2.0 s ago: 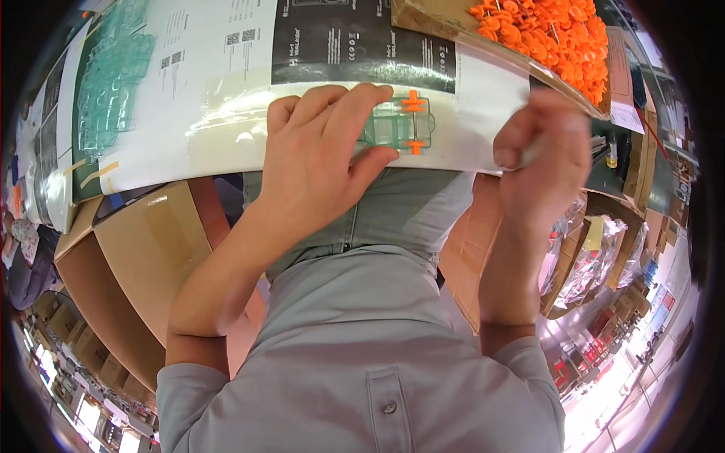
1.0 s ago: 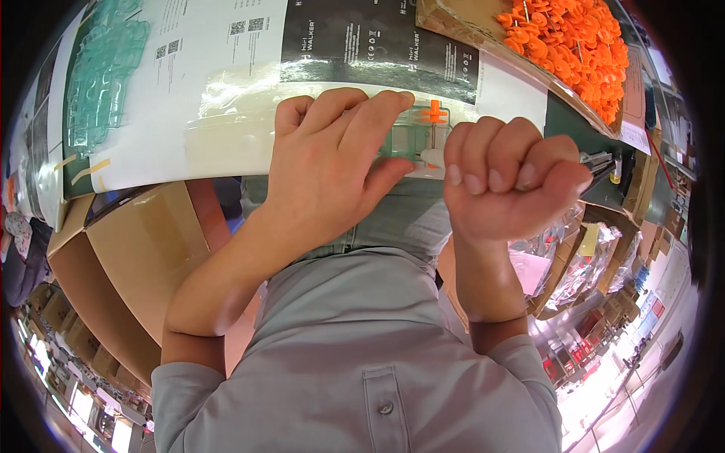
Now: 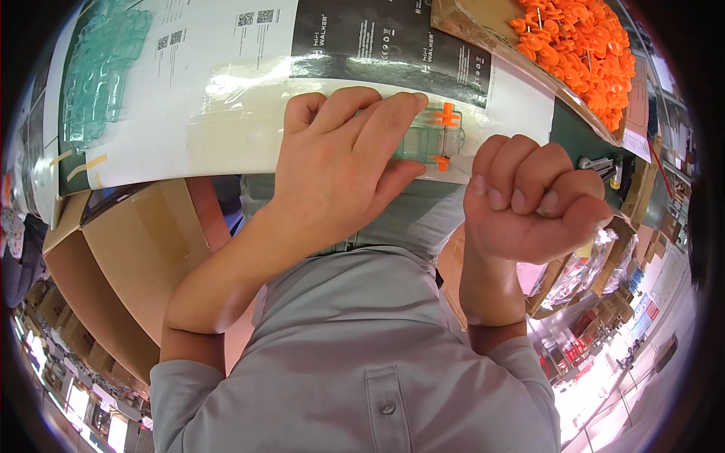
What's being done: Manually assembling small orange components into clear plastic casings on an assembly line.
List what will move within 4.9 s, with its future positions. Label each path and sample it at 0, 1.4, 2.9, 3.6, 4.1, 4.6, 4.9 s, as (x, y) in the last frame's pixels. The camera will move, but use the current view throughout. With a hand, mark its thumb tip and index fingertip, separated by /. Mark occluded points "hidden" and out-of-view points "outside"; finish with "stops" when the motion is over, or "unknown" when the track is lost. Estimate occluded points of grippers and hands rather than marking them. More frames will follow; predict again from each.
white glue bottle: (515, 193) (499, 165) (528, 106) (506, 166) (548, 186) (514, 146) (503, 133)
left hand: (405, 167)/(423, 108) (410, 161)/(421, 106) (414, 165)/(425, 108) (413, 161)/(424, 106) (410, 161)/(429, 104) (437, 157)/(459, 109) (439, 158)/(456, 113)
right hand: (614, 232)/(550, 204) (447, 156)/(457, 109) (587, 44)/(551, 77) (458, 155)/(467, 107) (557, 135)/(540, 125) (588, 136)/(565, 136) (568, 118)/(553, 121)

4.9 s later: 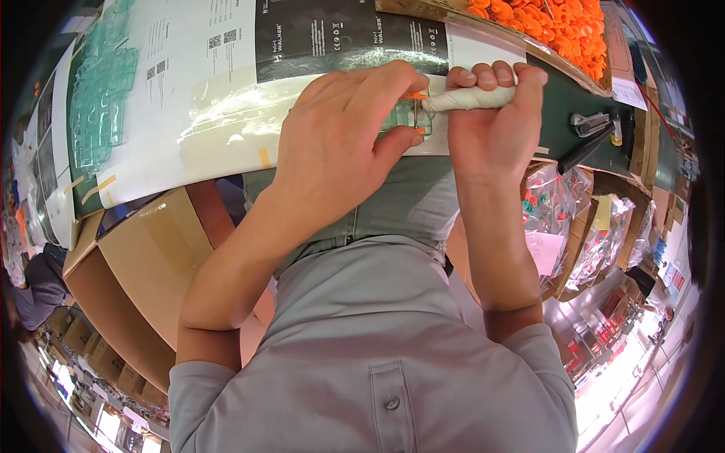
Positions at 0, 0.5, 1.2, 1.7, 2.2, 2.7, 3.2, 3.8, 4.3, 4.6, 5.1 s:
white glue bottle: (473, 99) (497, 106) (482, 100) (473, 94) (429, 86) (450, 128) (475, 138) (499, 138) (490, 149) (490, 151) (533, 96)
metal axle with orange wheels: (417, 114) (418, 112) (420, 116) (421, 117) (418, 111) (416, 107) (416, 114) (397, 120) hidden hidden hidden
left hand: (410, 133)/(413, 85) (409, 130)/(412, 86) (409, 131)/(416, 87) (409, 134)/(414, 85) (410, 132)/(407, 74) (386, 138)/(394, 85) (386, 140)/(395, 85) (377, 146)/(403, 57) unknown
right hand: (536, 68)/(521, 75) (599, 94)/(543, 99) (577, 48)/(529, 89) (559, 26)/(519, 73) outside/(453, 31) (426, 111)/(426, 82) (433, 134)/(437, 89) (464, 125)/(454, 107) (460, 130)/(452, 119) (461, 130)/(456, 122) (494, 75)/(489, 74)

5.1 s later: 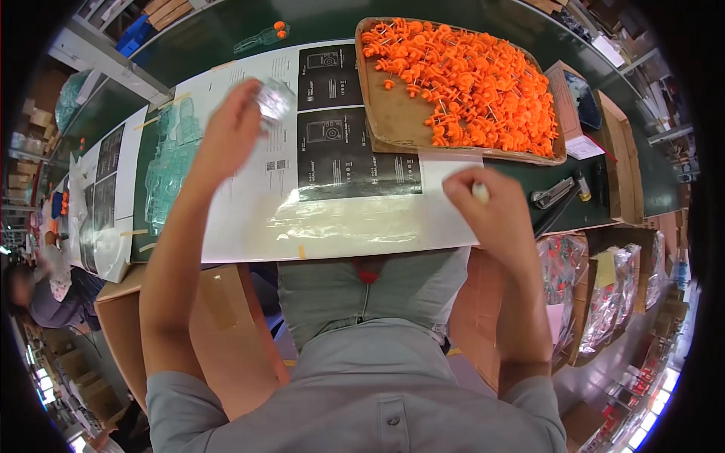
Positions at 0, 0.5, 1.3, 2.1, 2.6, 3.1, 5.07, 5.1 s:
white glue bottle: (480, 193) (393, 78) (449, 103) (428, 225) (462, 218) (459, 219) (443, 204) (443, 204)
clear teal plastic casing: (270, 104) (320, 175) (378, 209) (351, 206) (351, 206) (351, 206) (368, 209) (368, 210)
metal axle with orange wheels: hidden hidden (426, 117) (380, 202) (392, 227) (400, 237) (385, 204) (384, 205)
left hand: (261, 113)/(263, 89) (317, 202)/(323, 175) (372, 236)/(381, 214) (374, 220)/(361, 165) (384, 240)/(378, 194) (394, 257)/(384, 210) (377, 218)/(380, 185) (377, 218)/(380, 185)
right hand: (449, 186)/(449, 186) (399, 82)/(400, 79) (421, 107)/(431, 109) (393, 215)/(395, 209) (538, 157)/(512, 204) (541, 172)/(507, 216) (496, 154)/(470, 189) (495, 154)/(469, 188)

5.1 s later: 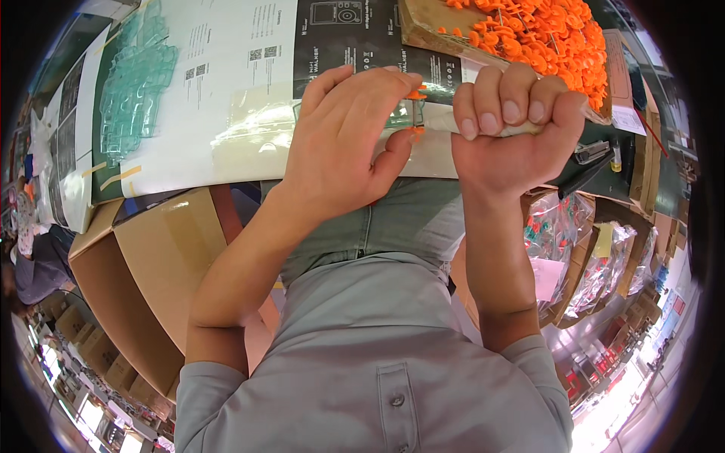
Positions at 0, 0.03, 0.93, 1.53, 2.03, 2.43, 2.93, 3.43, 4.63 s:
white glue bottle: (501, 128) (500, 128) (491, 115) (455, 81) (420, 88) (479, 117) (459, 132) (481, 113) (462, 91)
clear teal plastic casing: (392, 116) (391, 116) (386, 109) (386, 111) (389, 115) (390, 119) (387, 114) (384, 120) (378, 121)
metal axle with orange wheels: (415, 112) (413, 113) (401, 106) (398, 109) (401, 114) (401, 118) (395, 114) (394, 116) (405, 118)
left hand: (400, 130)/(413, 85) (400, 130)/(413, 85) (395, 123)/(402, 80) (393, 127)/(398, 85) (394, 126)/(391, 80) (397, 135)/(397, 97) (400, 135)/(399, 92) (399, 135)/(393, 83) (382, 145)/(379, 92)
right hand: (580, 90)/(542, 119) (577, 88)/(541, 118) (570, 73)/(532, 94) (504, 21)/(494, 52) (485, 0)/(448, 42) (548, 62)/(522, 100) (543, 102)/(491, 121) (495, 47)/(472, 69) (531, 37)/(503, 64)

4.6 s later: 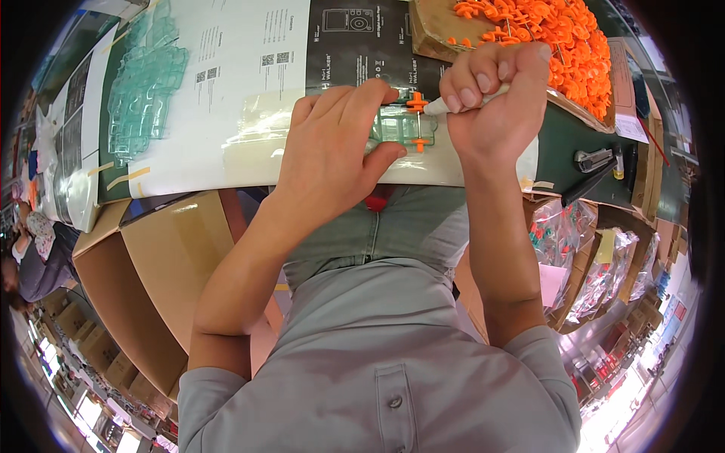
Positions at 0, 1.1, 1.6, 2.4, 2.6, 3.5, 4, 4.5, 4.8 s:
white glue bottle: (473, 99) (495, 176) (508, 170) (518, 174) (516, 178) (521, 201) (533, 210) (541, 133) outside
clear teal plastic casing: (393, 126) outside hidden hidden hidden hidden outside outside outside
metal axle with orange wheels: (419, 123) outside hidden hidden hidden hidden outside outside outside
clear teal plastic casing: hidden hidden hidden (421, 121) (413, 139) (381, 131) stops
left hand: (393, 148)/(392, 97) outside (191, 13)/(169, 5) (379, 161)/(411, 136) (380, 159)/(416, 134) outside outside outside (328, 127)/(352, 86)
right hand: (541, 46)/(513, 73) (473, 167)/(475, 150) (485, 152)/(483, 143) (492, 153)/(488, 149) (493, 153)/(489, 147) (496, 187)/(495, 181) (509, 196)/(509, 192) (511, 111)/(509, 111) outside

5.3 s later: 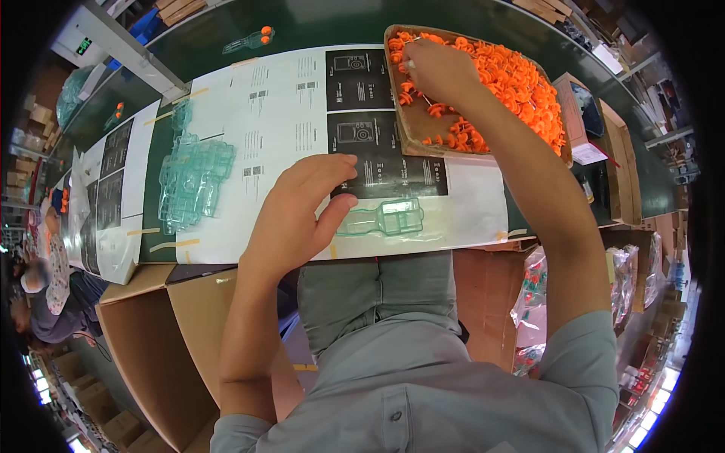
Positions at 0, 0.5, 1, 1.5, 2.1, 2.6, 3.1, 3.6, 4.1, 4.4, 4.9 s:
white glue bottle: (411, 65) (461, 160) (519, 205) (484, 208) (489, 200) (487, 208) (460, 201) (445, 193) (446, 192) (439, 189) (460, 205)
clear teal plastic casing: (381, 217) (381, 217) (381, 217) (381, 217) (381, 217) (398, 219) (397, 219) (400, 215) (402, 213) stops
metal axle with orange wheels: hidden (416, 168) (425, 207) (426, 209) (427, 221) (412, 214) stops
left hand: (345, 201)/(352, 167) (404, 191)/(399, 133) (416, 228)/(398, 169) (417, 234)/(398, 172) (411, 239)/(400, 176) (401, 228)/(409, 191) (400, 229)/(406, 196) (401, 228)/(408, 194) stops
right hand: (415, 66)/(412, 64) (424, 144)/(426, 130) (607, 166)/(578, 205) (568, 151)/(546, 200) (575, 161)/(550, 199) (544, 165)/(529, 196) (506, 156)/(480, 184) (487, 141)/(468, 172) (490, 140)/(472, 175) (472, 132)/(462, 166) (500, 152)/(475, 183)

